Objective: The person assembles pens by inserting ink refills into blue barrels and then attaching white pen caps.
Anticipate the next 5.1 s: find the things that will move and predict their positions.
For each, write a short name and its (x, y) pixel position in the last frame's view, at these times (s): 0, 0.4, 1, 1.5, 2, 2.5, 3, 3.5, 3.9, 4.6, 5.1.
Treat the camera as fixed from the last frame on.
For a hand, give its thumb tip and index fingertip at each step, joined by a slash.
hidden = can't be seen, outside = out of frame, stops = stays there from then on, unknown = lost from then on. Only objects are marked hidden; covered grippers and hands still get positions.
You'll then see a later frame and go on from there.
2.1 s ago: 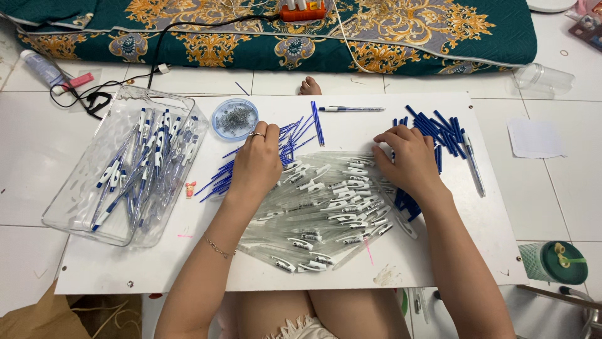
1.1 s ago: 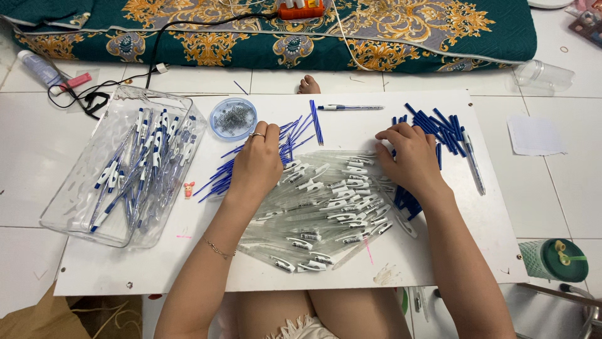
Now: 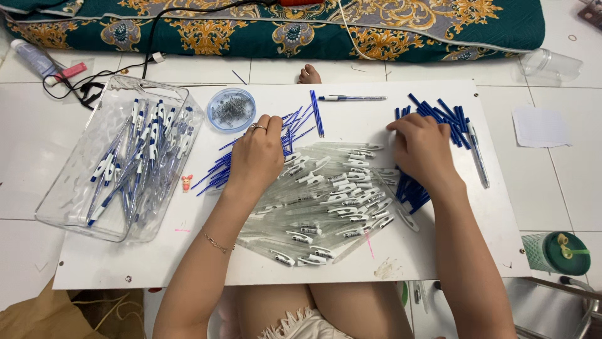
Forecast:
small round blue dish of springs: (230, 109) (230, 109) (230, 109) (230, 109) (229, 110) (228, 109) (279, 94) (348, 115) stops
assembled clear pen with blue end: (352, 98) (352, 98) (352, 98) (352, 98) (352, 98) (352, 98) (352, 98) (357, 98) (362, 91) (476, 215) (472, 228)
thin blue ink refill: hidden hidden hidden (258, 111) (225, 103) (233, 114) (276, 121) (343, 126) (347, 127) (259, 101) (270, 113)
left hand: (270, 139)/(278, 129) (275, 138)/(280, 131) (282, 137)/(279, 135) (260, 116)/(251, 127) (230, 119)/(222, 119) (233, 125)/(229, 131) (265, 120)/(268, 125) (320, 125)/(330, 129) (324, 130)/(333, 134) (263, 106)/(255, 123) (275, 116)/(264, 126)
right hand: (402, 137)/(390, 131) (401, 131)/(396, 125) (397, 132)/(402, 133) (393, 134)/(398, 135) (388, 133)/(394, 126) (388, 133)/(395, 125) (390, 129)/(395, 123) (394, 100)/(388, 94) (391, 95)/(388, 92) (495, 232)/(493, 229) (465, 200)/(467, 179)

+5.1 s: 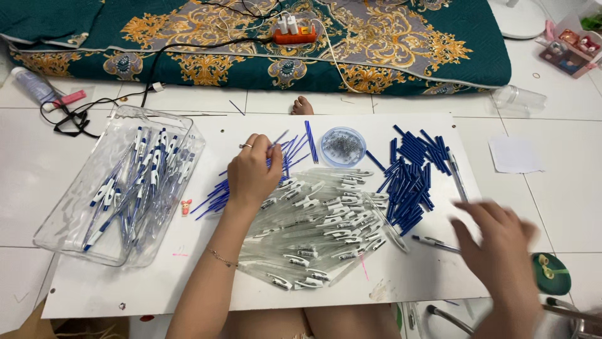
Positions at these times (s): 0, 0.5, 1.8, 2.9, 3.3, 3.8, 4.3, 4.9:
thin blue ink refill: (273, 144) (279, 155) (288, 159) (323, 188) (316, 182) (320, 186) (315, 179) (323, 190)
left hand: (277, 147)/(267, 156) (286, 154)/(279, 160) (293, 158)/(286, 165) (343, 185)/(342, 203) (345, 196)/(338, 197) (341, 185)/(343, 189) (339, 181)/(342, 178) (340, 184)/(338, 185)
right hand: (453, 224)/(453, 205) (347, 154)/(342, 139) (359, 148)/(356, 141) (346, 184)/(346, 179) (345, 195)/(348, 188) (344, 194)/(344, 183) (346, 183)/(343, 177) (344, 189)/(342, 174)

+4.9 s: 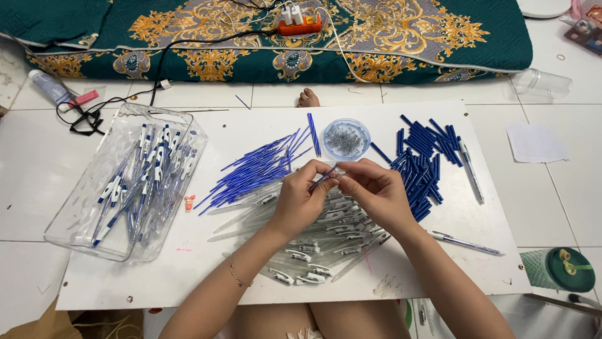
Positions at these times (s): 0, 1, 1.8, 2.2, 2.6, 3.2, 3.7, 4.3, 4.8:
thin blue ink refill: (318, 183) (328, 180) (327, 182) (303, 161) (303, 159) (323, 169) (324, 176) (314, 182) (318, 192)
clear pen barrel with white clip: hidden hidden hidden hidden (335, 211) (407, 155) (368, 170) (353, 181) (348, 193)
left hand: (336, 177)/(333, 178) (336, 181)/(335, 180) (338, 184)/(337, 182) (314, 159)/(311, 159) (312, 158)/(310, 158) (317, 169)/(321, 165) (314, 172)/(320, 171) (298, 148)/(300, 145) (306, 163)/(313, 164)
right hand: (339, 181)/(338, 166) (368, 161)/(361, 158) (353, 174)/(353, 149) (342, 211)/(338, 202) (350, 218)/(347, 209) (408, 157)/(408, 147) (363, 164)/(348, 163) (341, 184)/(333, 179) (335, 197)/(330, 192)

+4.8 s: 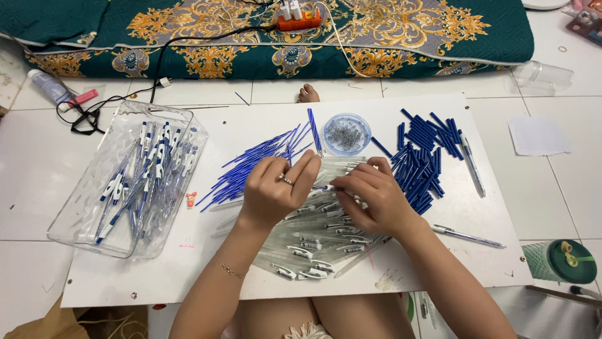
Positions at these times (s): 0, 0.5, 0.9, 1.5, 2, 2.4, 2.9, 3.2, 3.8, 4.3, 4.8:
clear pen barrel with white clip: (350, 187) (370, 183) (370, 166) (344, 158) (339, 164) (332, 162) (336, 165) (335, 163) (328, 159) stops
short dark blue plastic tube: (381, 147) (381, 147) (381, 147) (384, 148) (392, 136) (407, 144) (392, 158) (385, 157) (370, 155) (366, 156) (357, 162)
left hand: (307, 158)/(314, 159) (297, 140)/(295, 127) (352, 199)/(357, 194) (342, 180)/(349, 179) (332, 174)/(334, 176) (318, 161)/(316, 169) (326, 168)/(328, 171) (320, 165)/(323, 171) (307, 159)/(311, 169) (306, 158)/(310, 160) (306, 159)/(313, 156)
right hand: (336, 192)/(331, 187) (357, 182)/(352, 177) (380, 153)/(382, 143) (384, 147)/(386, 143) (392, 142)/(398, 135) (401, 147)/(396, 143) (382, 160)/(380, 157) (379, 165)/(376, 150) (385, 154)/(376, 152) (388, 153)/(375, 151) (366, 159)/(358, 155)

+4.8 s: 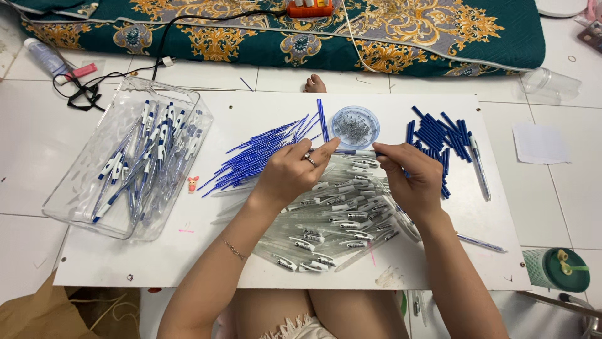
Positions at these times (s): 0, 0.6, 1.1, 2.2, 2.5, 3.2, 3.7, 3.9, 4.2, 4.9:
clear pen barrel with white clip: hidden hidden hidden hidden hidden (355, 164) (392, 171) (390, 173) (395, 175) (391, 179)
left hand: (319, 148)/(326, 146) (325, 153)/(331, 151) (327, 151)/(328, 152) (222, 113)/(227, 113) (303, 139)/(307, 138) (291, 138)/(289, 140) (288, 148)/(291, 149) (286, 147)/(292, 147) (328, 155)/(331, 154) (353, 172)/(353, 167)
right hand: (382, 152)/(374, 148) (380, 159)/(376, 149) (387, 157)/(390, 141) (359, 169)/(352, 162) (344, 175)/(336, 163) (355, 166)/(352, 164) (419, 133)/(406, 127) (413, 135)/(399, 129) (369, 160)/(366, 148) (359, 167)/(356, 165)

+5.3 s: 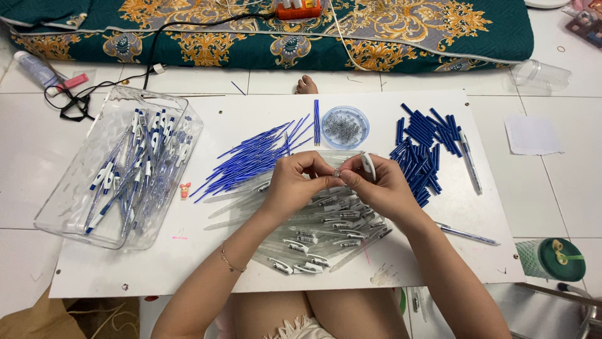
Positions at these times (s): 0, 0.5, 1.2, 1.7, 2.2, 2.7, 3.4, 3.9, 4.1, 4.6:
clear pen barrel with white clip: (373, 175) (378, 173) (377, 176) (380, 176) (381, 174) (386, 175) (389, 180) (383, 180) (383, 183) (388, 179)
left hand: (344, 180)/(335, 172) (341, 169)/(344, 168) (342, 179)/(340, 171) (346, 181)/(343, 169) (345, 180)/(340, 172) (341, 175)/(331, 157) (329, 167)/(337, 151) (342, 172)/(346, 166) (345, 181)/(348, 176) (334, 169)/(339, 165)
right hand: (342, 173)/(341, 174) (350, 170)/(345, 165) (344, 179)/(347, 177) (350, 175)/(349, 174) (349, 175)/(350, 172) (351, 170)/(352, 168) (350, 169)/(351, 169) (343, 173)/(349, 172) (342, 185)/(347, 182) (355, 171)/(353, 171)

